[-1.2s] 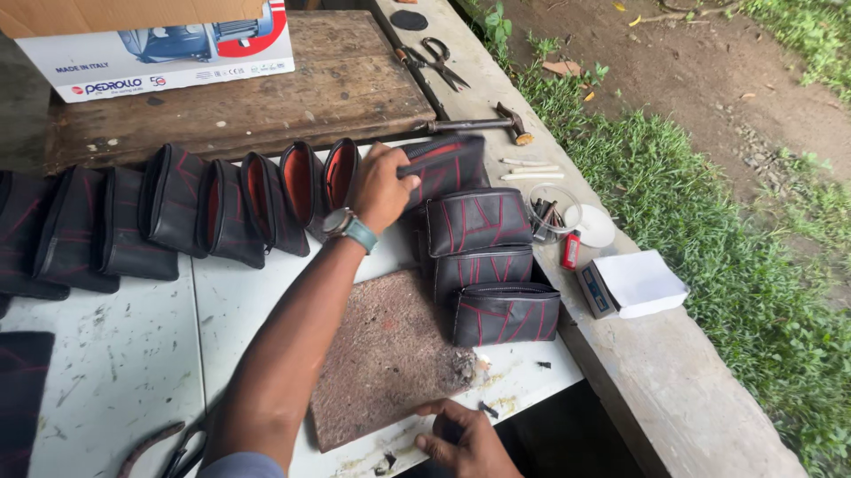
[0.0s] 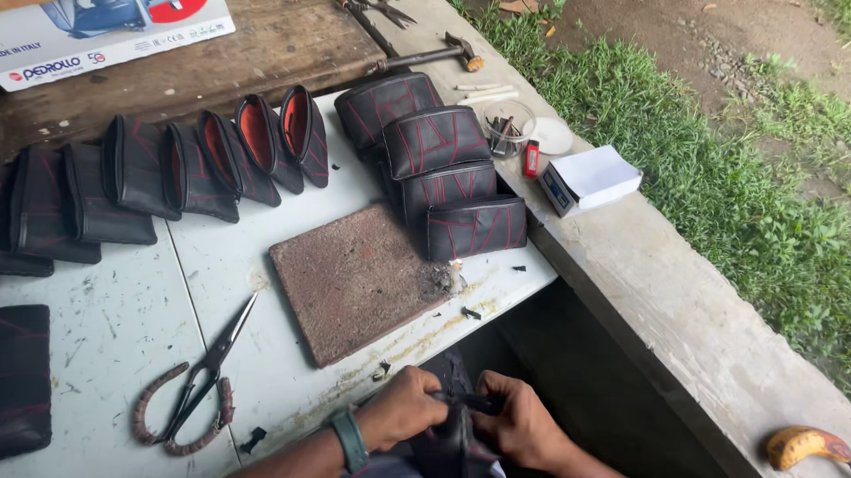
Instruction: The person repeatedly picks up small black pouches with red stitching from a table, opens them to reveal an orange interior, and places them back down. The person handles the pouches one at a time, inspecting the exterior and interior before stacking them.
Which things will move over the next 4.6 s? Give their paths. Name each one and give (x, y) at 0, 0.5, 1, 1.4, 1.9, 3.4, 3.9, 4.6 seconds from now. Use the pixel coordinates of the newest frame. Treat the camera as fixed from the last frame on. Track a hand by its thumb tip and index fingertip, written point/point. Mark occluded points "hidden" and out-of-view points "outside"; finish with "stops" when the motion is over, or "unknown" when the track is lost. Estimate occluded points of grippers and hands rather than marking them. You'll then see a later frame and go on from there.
black pouch with red stitching: (455, 414) (463, 405) (501, 318) (494, 297) (485, 290) (500, 308) (500, 338) (492, 354)
left hand: (444, 412)/(440, 413) (445, 397)/(440, 385) (477, 314)/(469, 306) (465, 290)/(458, 288) (459, 287)/(453, 283) (474, 320)/(467, 312) (476, 372)/(458, 332) (464, 367)/(461, 327)
right hand: (470, 417)/(489, 411) (491, 410)/(511, 400) (533, 311)/(547, 312) (524, 287)/(536, 281) (512, 277)/(526, 269) (539, 310)/(550, 300) (534, 338)/(555, 338) (526, 357)/(537, 347)

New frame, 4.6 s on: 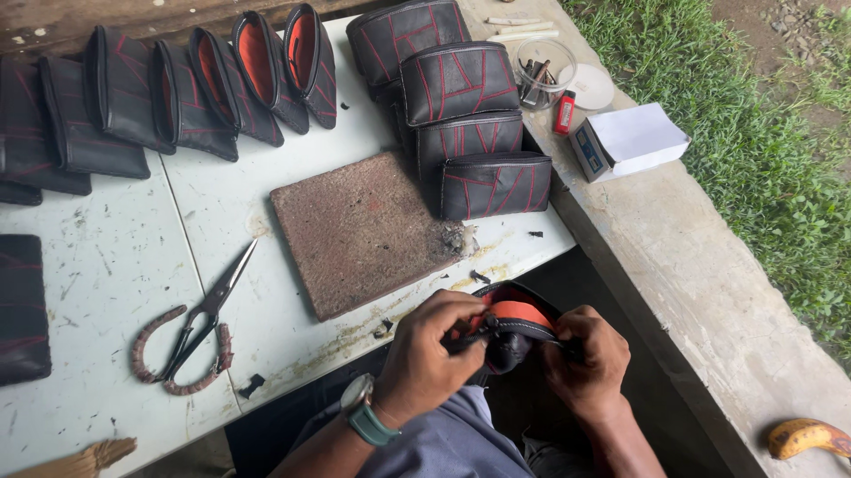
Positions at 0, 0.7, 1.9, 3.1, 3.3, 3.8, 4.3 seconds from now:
black pouch with red stitching: (511, 329) (476, 411) (510, 320) (509, 334) (476, 349) (401, 299) (401, 304)
left hand: (480, 342)/(480, 300) (434, 424)/(452, 409) (480, 322)/(478, 294) (481, 342)/(478, 315) (438, 307)/(430, 286) (325, 307)/(317, 296) (328, 312)/(328, 312)
right hand: (544, 333)/(560, 324) (493, 362)/(492, 371) (504, 340)/(515, 305) (501, 345)/(512, 325) (517, 354)/(496, 314) (486, 313)/(466, 295) (507, 326)/(459, 284)

